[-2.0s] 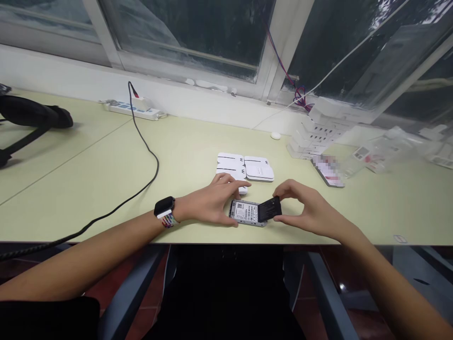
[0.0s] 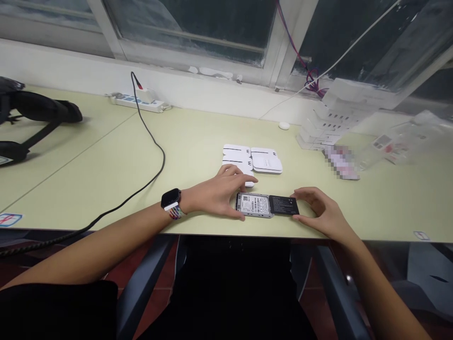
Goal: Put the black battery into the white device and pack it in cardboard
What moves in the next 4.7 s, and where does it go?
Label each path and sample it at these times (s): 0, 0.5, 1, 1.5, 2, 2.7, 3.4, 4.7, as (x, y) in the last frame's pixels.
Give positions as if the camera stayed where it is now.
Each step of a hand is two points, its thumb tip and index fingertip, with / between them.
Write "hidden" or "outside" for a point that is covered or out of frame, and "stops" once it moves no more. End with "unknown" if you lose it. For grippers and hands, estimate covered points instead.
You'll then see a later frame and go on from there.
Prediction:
black battery: (284, 205) (284, 205) (283, 206) (284, 206) (271, 199) (252, 204) (256, 203) hidden
white back cover: (266, 161) (266, 161) (266, 161) (266, 161) (266, 161) (266, 161) (267, 168) (257, 201)
left hand: (249, 222)/(258, 184) (249, 223)/(258, 184) (249, 221)/(257, 185) (249, 224)/(258, 185) (247, 223)/(258, 183) (247, 220)/(257, 181) (249, 220)/(258, 183) (250, 213)/(259, 196)
right hand: (292, 215)/(294, 195) (292, 216)/(295, 194) (293, 216)/(296, 194) (293, 214)/(295, 193) (271, 207)/(274, 171) (258, 207)/(245, 208) (280, 173)/(273, 173) (266, 195)/(265, 198)

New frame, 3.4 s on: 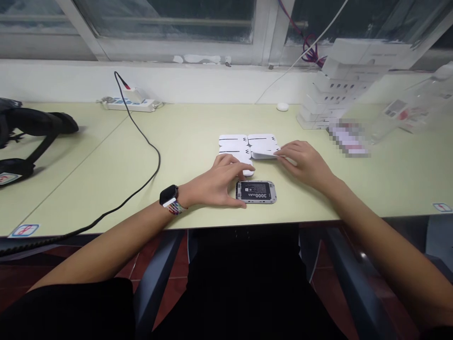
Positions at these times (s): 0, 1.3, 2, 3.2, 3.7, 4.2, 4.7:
white pocket device: (256, 192) (257, 193) (255, 194) (260, 194) (258, 193) (263, 193) (266, 190)
white back cover: (265, 155) (257, 190) (255, 191) (258, 197) (257, 196) hidden hidden
left hand: (250, 209)/(257, 171) (250, 202)/(259, 184) (246, 206)/(249, 186) (251, 196)/(248, 199) (247, 199)/(242, 196) (249, 202)/(257, 189) (242, 176)/(248, 165)
right hand: (280, 158)/(273, 159) (266, 183)/(265, 186) (263, 201)/(262, 183) (267, 199)/(265, 201) (265, 202)/(269, 201) (279, 191)/(258, 183) (268, 199)/(257, 186)

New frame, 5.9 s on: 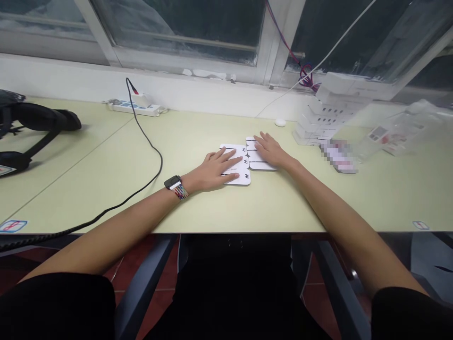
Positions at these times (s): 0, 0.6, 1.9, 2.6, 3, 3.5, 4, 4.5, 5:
white pocket device: (258, 142) (259, 149) stops
white pocket device: (237, 178) (237, 178) (237, 178) (228, 197) stops
white pocket device: (260, 152) (261, 162) stops
white pocket device: (263, 163) (263, 175) stops
left hand: (240, 174)/(243, 158) (239, 175)/(242, 157) (238, 169)/(241, 155) (239, 177)/(244, 167) (234, 211)/(246, 187) (231, 210)/(248, 181) (227, 209)/(248, 181) (227, 207)/(247, 180) (233, 210)/(248, 173)
right hand: (255, 145)/(254, 137) (255, 156)/(255, 148) (251, 164)/(248, 153) (237, 185)/(234, 188) (248, 206)/(244, 210) (247, 198)/(245, 205) (243, 200)/(239, 204) (245, 199)/(240, 203) (251, 189)/(250, 195)

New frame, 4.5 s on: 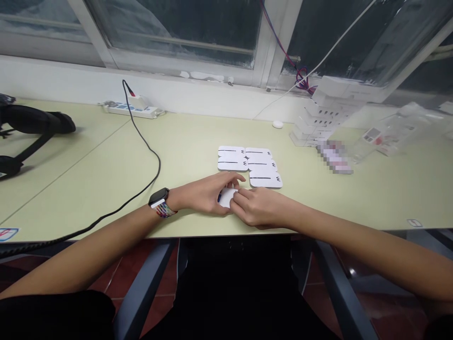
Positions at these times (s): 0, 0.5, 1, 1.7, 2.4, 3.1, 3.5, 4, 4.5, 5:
black battery: hidden (230, 201) (235, 194) (233, 195) (226, 195) (228, 193) (241, 186) (252, 185) (261, 190) (262, 190)
white back cover: (228, 196) (232, 190) (267, 165) (261, 163) stops
left hand: (227, 209)/(246, 182) (233, 212)/(247, 175) (240, 208)/(244, 172) (224, 207)/(234, 170) (223, 205)/(236, 169) (224, 205)/(238, 170) (226, 208)/(236, 173) (224, 207)/(234, 166) stops
right hand: (245, 201)/(240, 205) (251, 191)/(250, 197) (277, 161)/(276, 161) (238, 190)/(242, 194) (223, 194)/(225, 200) (225, 191)/(229, 196) (235, 191)/(239, 187) (257, 192)/(258, 175) (269, 196)/(268, 178) (269, 196)/(268, 176)

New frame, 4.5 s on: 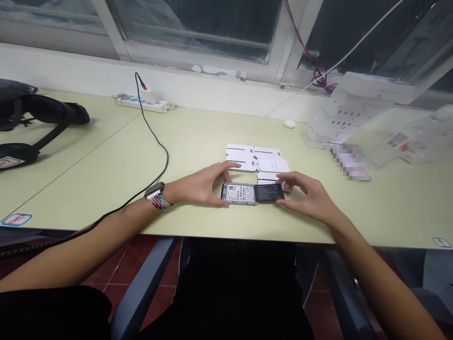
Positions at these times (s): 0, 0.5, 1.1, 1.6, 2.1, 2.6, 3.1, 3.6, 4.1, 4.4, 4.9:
black battery: (269, 193) (270, 193) (270, 192) (269, 193) (269, 193) (254, 181) (237, 181) (235, 188) (238, 191) stops
right hand: (278, 199)/(277, 180) (277, 200)/(278, 178) (277, 199)/(277, 178) (277, 200)/(277, 179) (275, 199)/(275, 176) (253, 187)/(253, 153) (231, 190)/(220, 180) (227, 195)/(223, 197) (232, 199)/(225, 201) (239, 198)/(227, 200) (270, 169)/(266, 169)

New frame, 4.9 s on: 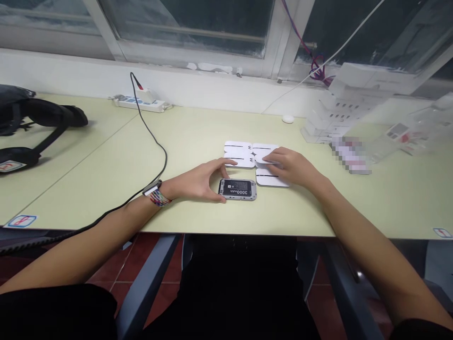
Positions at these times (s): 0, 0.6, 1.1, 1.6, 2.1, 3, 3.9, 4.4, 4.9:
white back cover: (268, 161) (236, 186) (237, 189) (237, 187) (237, 187) (237, 188) (234, 189) (235, 188) hidden
left hand: (229, 202)/(239, 165) (228, 203)/(241, 171) (227, 203)/(236, 181) (227, 203)/(236, 180) (228, 195)/(237, 179) (227, 194)/(236, 180) (231, 197)/(228, 190) (231, 187)/(230, 190) (230, 191)/(242, 183)
right hand: (268, 165)/(264, 165) (232, 183)/(234, 181) (245, 203)/(241, 186) (252, 199)/(240, 186) (249, 198)/(236, 186) (253, 192)/(245, 182) (244, 200)/(253, 196) (244, 186)/(255, 195) (244, 193)/(238, 188)

